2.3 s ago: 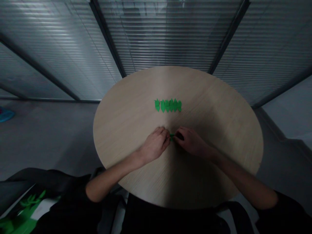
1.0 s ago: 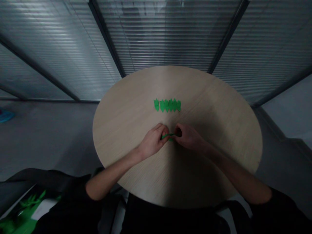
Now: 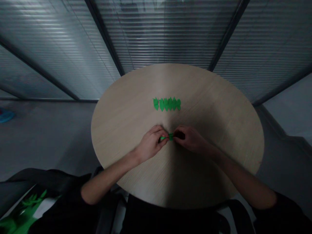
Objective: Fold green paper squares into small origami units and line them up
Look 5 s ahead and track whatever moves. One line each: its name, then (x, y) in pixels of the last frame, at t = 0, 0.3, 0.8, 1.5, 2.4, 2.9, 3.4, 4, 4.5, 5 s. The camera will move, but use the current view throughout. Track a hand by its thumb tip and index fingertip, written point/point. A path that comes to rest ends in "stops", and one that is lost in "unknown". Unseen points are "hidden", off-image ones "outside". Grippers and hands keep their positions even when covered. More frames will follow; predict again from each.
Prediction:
left hand: (168, 138)/(168, 141) (167, 138)/(168, 141) (170, 143)/(168, 142) (170, 142)/(170, 140) (170, 146)/(170, 141) (169, 148)/(171, 141) (165, 150)/(169, 142) (172, 138)/(171, 140) (171, 137)/(171, 137) (170, 141)/(168, 141)

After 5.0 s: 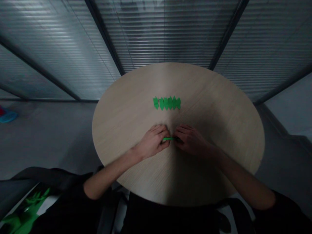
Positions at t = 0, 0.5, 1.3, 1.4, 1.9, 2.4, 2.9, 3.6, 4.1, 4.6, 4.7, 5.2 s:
green folded origami paper: (172, 138) (172, 136) (173, 135) (172, 135) (172, 132) (173, 132) (172, 134) (172, 134) (174, 133) stops
left hand: (170, 140)/(168, 140) (171, 138)/(168, 140) (173, 138)/(174, 135) (174, 138)/(173, 136) (171, 133)/(169, 134) (170, 134)/(172, 133) (170, 136)/(173, 135) (170, 138)/(173, 135) (168, 141)/(174, 138) (169, 142)/(173, 137) (168, 142)/(172, 137) (170, 134)/(171, 133)
right hand: (175, 140)/(174, 140) (174, 138)/(176, 139) (174, 136)/(178, 139) (174, 136)/(178, 141) (171, 136)/(172, 135) (173, 133)/(174, 134) (173, 133)/(174, 135) (172, 135)/(172, 135) (172, 135)/(172, 136) (172, 135)/(171, 136) (172, 134)/(171, 135) (174, 129)/(174, 132)

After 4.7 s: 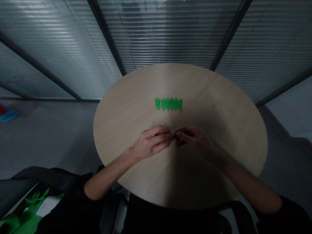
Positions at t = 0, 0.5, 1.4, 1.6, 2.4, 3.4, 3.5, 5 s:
green folded origami paper: (176, 133) (175, 132) (174, 132) (174, 135) (174, 136) (175, 127) stops
left hand: (170, 143)/(175, 137) (172, 134)/(173, 133) (172, 134)/(170, 136) (172, 136)/(170, 138) (172, 135)/(171, 138) (176, 133)/(173, 133) (174, 132)/(173, 133) (173, 130)/(170, 129)
right hand: (175, 135)/(173, 136) (177, 130)/(176, 132) (177, 132)/(175, 132) (174, 134)/(174, 135) (176, 134)/(176, 138) (179, 126)/(177, 129) (177, 128)/(176, 130) (175, 131)/(174, 132)

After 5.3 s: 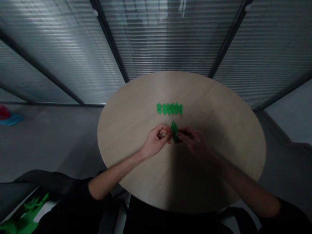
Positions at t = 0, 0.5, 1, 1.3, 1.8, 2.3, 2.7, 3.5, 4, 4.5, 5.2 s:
left hand: (174, 134)/(170, 135) (173, 134)/(170, 133) (173, 134)/(171, 134) (173, 135)/(169, 138) (172, 138)/(168, 144) (175, 136)/(173, 144) (176, 133)/(175, 139) (176, 136)/(175, 141) (176, 137)/(175, 140) (175, 133)/(174, 134) (176, 133)/(172, 137)
right hand: (176, 134)/(176, 134) (176, 134)/(178, 134) (176, 134)/(176, 135) (177, 135)/(176, 135) (179, 136)/(175, 137) (178, 138)/(174, 136) (181, 139)/(173, 134) (180, 138)/(179, 137) (180, 137)/(178, 137) (185, 130)/(180, 131) (178, 134)/(180, 138)

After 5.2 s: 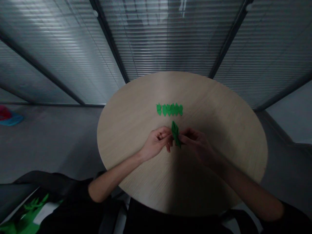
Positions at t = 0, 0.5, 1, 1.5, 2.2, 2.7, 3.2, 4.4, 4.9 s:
green folded origami paper: (175, 134) (176, 139) (175, 142) stops
left hand: (176, 135)/(172, 139) (177, 137)/(172, 145) (174, 142)/(175, 143) (172, 150)/(176, 146) (172, 158)/(175, 146) (173, 160)/(174, 147) (172, 158)/(173, 145) (170, 156)/(171, 146) (175, 151)/(174, 144)
right hand: (179, 136)/(181, 139) (176, 137)/(177, 138) (178, 140)/(177, 133) (180, 144)/(175, 144) (182, 155)/(174, 144) (182, 153)/(174, 144) (183, 153)/(174, 144) (184, 153)/(175, 144) (186, 146)/(178, 143)

